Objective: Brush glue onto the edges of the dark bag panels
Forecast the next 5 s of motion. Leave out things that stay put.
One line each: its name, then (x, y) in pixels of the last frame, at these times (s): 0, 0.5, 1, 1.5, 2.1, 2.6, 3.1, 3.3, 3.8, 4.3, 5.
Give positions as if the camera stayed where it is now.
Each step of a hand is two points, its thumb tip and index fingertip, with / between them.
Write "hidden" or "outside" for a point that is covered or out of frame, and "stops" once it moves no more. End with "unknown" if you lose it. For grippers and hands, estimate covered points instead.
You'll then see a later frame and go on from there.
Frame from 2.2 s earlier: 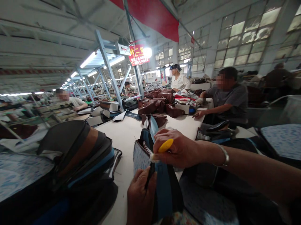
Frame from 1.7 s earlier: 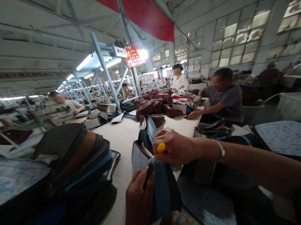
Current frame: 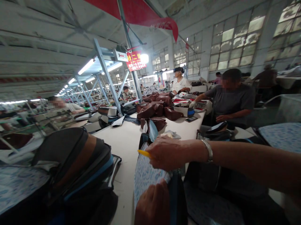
yellow-handled glue brush: (147, 155) (145, 181) (142, 213) (141, 161) (139, 162) (190, 131) (179, 170) (173, 172) (174, 159) (163, 162) (165, 161)
dark bag panel with blue stripe and patterned lining: (158, 184) (133, 204) (128, 208) (133, 200) (136, 201) (153, 186) (152, 180) (151, 183) (150, 187) (150, 188) (152, 186)
left hand: (159, 191)/(164, 183) outside outside/(115, 224) (121, 200)/(118, 187) (118, 200)/(115, 190) (120, 182)/(123, 173) (131, 166)/(133, 159) (144, 219)/(140, 189) (153, 190)/(154, 195) (154, 188)/(155, 195) (159, 186)/(159, 194)

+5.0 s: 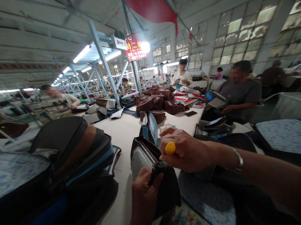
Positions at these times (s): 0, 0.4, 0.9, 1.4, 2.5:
yellow-handled glue brush: (169, 150) (156, 152) (163, 142) (155, 149) (167, 168)
left hand: (161, 174)/(161, 181) (161, 175)/(159, 184) (154, 186)/(154, 176) (159, 186)/(163, 178) unknown
right hand: (164, 159)/(171, 160) (154, 159)/(160, 159) (155, 148)/(163, 151) (153, 158)/(157, 159) (168, 158)/(170, 166)

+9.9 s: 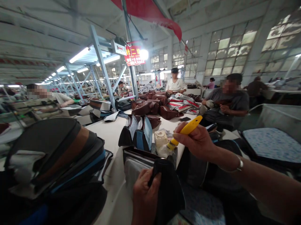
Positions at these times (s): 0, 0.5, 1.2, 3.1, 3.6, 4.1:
yellow-handled glue brush: (182, 133) (166, 145) (163, 150) (183, 161) (167, 159) (176, 151)
right hand: (175, 135)/(175, 138) (166, 154)/(173, 155) (163, 158)/(170, 159) (178, 157)/(180, 160) (161, 162)/(157, 171) (180, 143)/(178, 146)

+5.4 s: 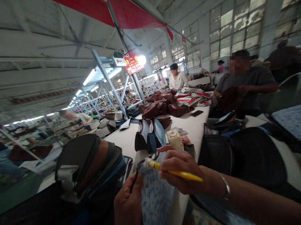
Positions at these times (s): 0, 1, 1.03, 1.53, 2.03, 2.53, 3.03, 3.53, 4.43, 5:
yellow-handled glue brush: (169, 170) (216, 132) (215, 134) (199, 154) (202, 150) (191, 157) (186, 165) (181, 165) (186, 185) outside
dark bag panel with blue stripe and patterned lining: (155, 194) (171, 195) (172, 195) (179, 192) (171, 193) (166, 190) (165, 189) (164, 192) (159, 203) (138, 211)
right hand: (163, 173)/(163, 171) (217, 127)/(216, 130) (218, 129)/(217, 133) (202, 147)/(205, 153) (201, 142)/(203, 148) (183, 160)/(188, 164) (181, 168)/(186, 170) (176, 171)/(185, 174) (179, 164)/(182, 170) (156, 209)/(157, 215)

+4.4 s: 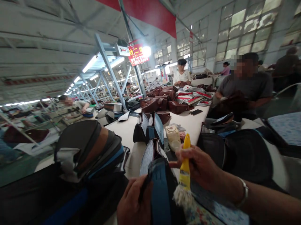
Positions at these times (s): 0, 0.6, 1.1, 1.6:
yellow-handled glue brush: (185, 169) (158, 199) (144, 167) (147, 168)
dark bag panel with blue stripe and patterned lining: (158, 184) (139, 188) (143, 196) (143, 199)
left hand: (149, 183)/(146, 175) (139, 196)/(135, 185) (137, 190)/(139, 183) (134, 190)/(137, 186)
right hand: (180, 151)/(182, 157) (157, 186)/(157, 192) (142, 168)/(144, 171) (138, 179)/(138, 178)

